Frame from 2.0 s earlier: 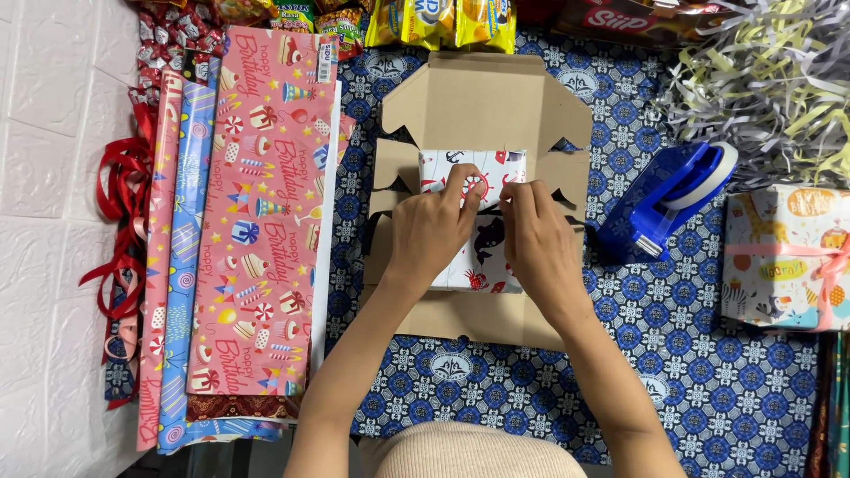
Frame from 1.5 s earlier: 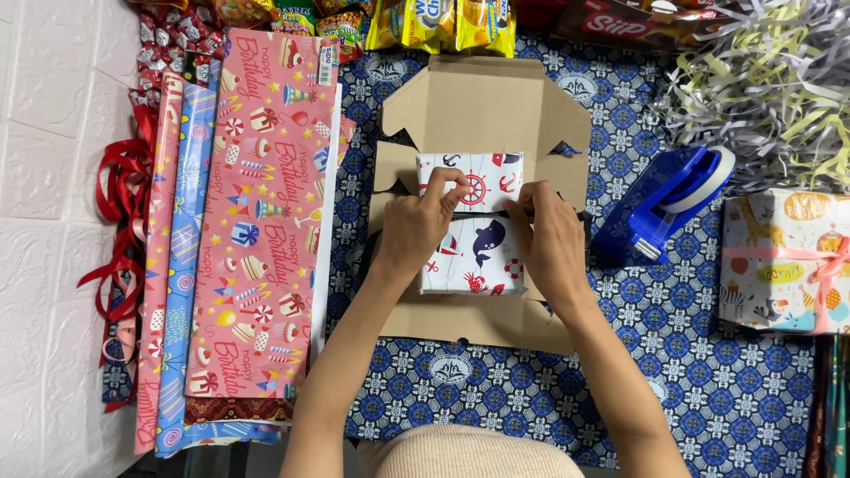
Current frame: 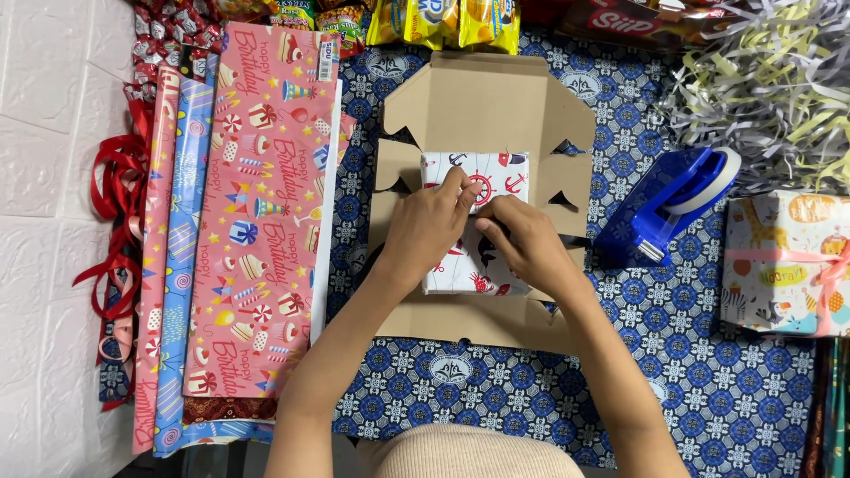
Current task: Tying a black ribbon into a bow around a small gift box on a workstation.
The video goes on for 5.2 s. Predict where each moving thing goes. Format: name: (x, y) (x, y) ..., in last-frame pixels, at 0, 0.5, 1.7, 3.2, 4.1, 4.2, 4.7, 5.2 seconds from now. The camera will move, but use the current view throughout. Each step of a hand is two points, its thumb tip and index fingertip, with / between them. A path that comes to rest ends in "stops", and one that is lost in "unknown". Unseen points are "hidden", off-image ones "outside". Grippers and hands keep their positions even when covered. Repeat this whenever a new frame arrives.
left hand: (480, 188)/(463, 192) (473, 177)/(440, 235) (447, 171)/(463, 213) (478, 193)/(487, 206) (480, 193)/(478, 206) (481, 195)/(475, 204) (495, 179)/(477, 200) (485, 175)/(473, 197)
right hand: (479, 221)/(480, 226) (481, 220)/(482, 227) (499, 209)/(485, 211) (491, 218)/(479, 209) (485, 210)/(486, 205) stops

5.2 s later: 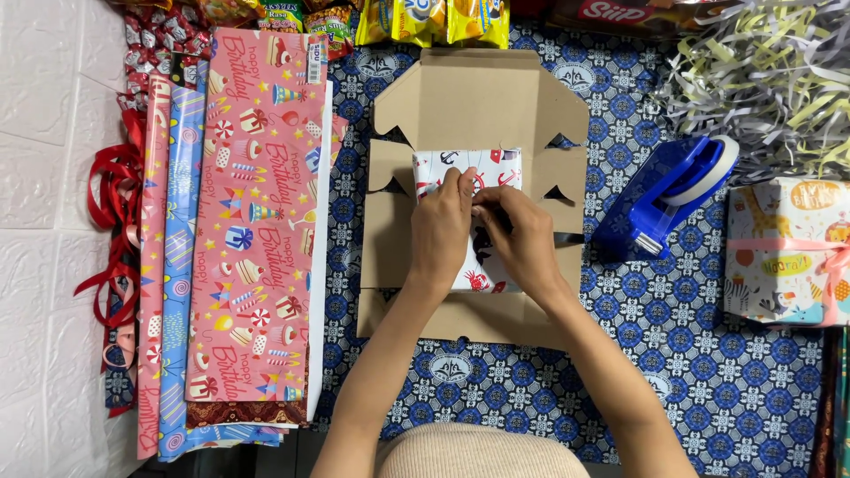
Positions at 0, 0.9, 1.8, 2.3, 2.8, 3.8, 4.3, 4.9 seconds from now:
left hand: (475, 174)/(465, 195) (473, 165)/(466, 197) (477, 180)/(466, 194) (479, 180)/(465, 191) (477, 182)/(467, 192) (469, 179)/(464, 194) (468, 184)/(459, 197) (452, 184)/(440, 207)
right hand: (478, 207)/(477, 202) (476, 219)/(473, 220) (473, 215)/(476, 203) (480, 217)/(481, 198) (478, 214)/(479, 204) (488, 205)/(487, 206) (499, 198)/(499, 204) (503, 201)/(505, 206)

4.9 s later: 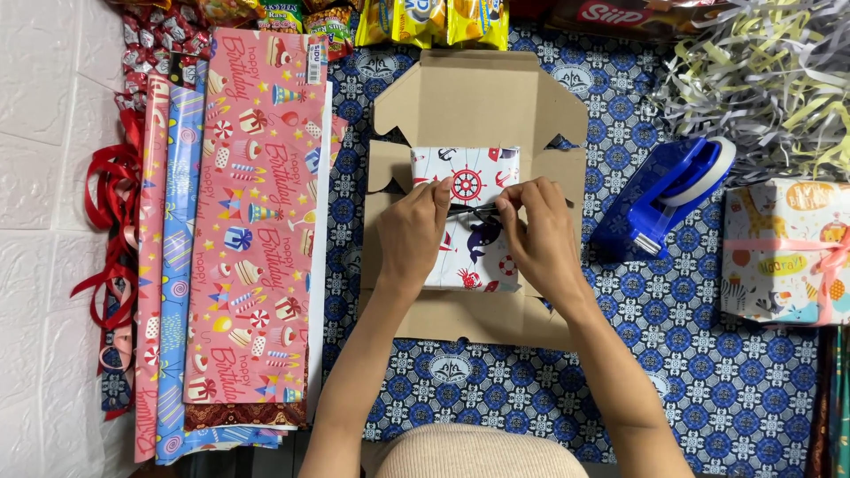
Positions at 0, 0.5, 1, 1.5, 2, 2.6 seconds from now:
left hand: (453, 184)/(440, 207) (461, 188)/(447, 204) (463, 226)/(449, 224) (432, 245)/(427, 215) (414, 222)/(407, 201) (415, 233)/(398, 200)
right hand: (503, 201)/(506, 206) (500, 202)/(504, 205) (519, 248)/(511, 207) (515, 252)/(512, 235) (520, 227)/(519, 214) (527, 212)/(523, 200)

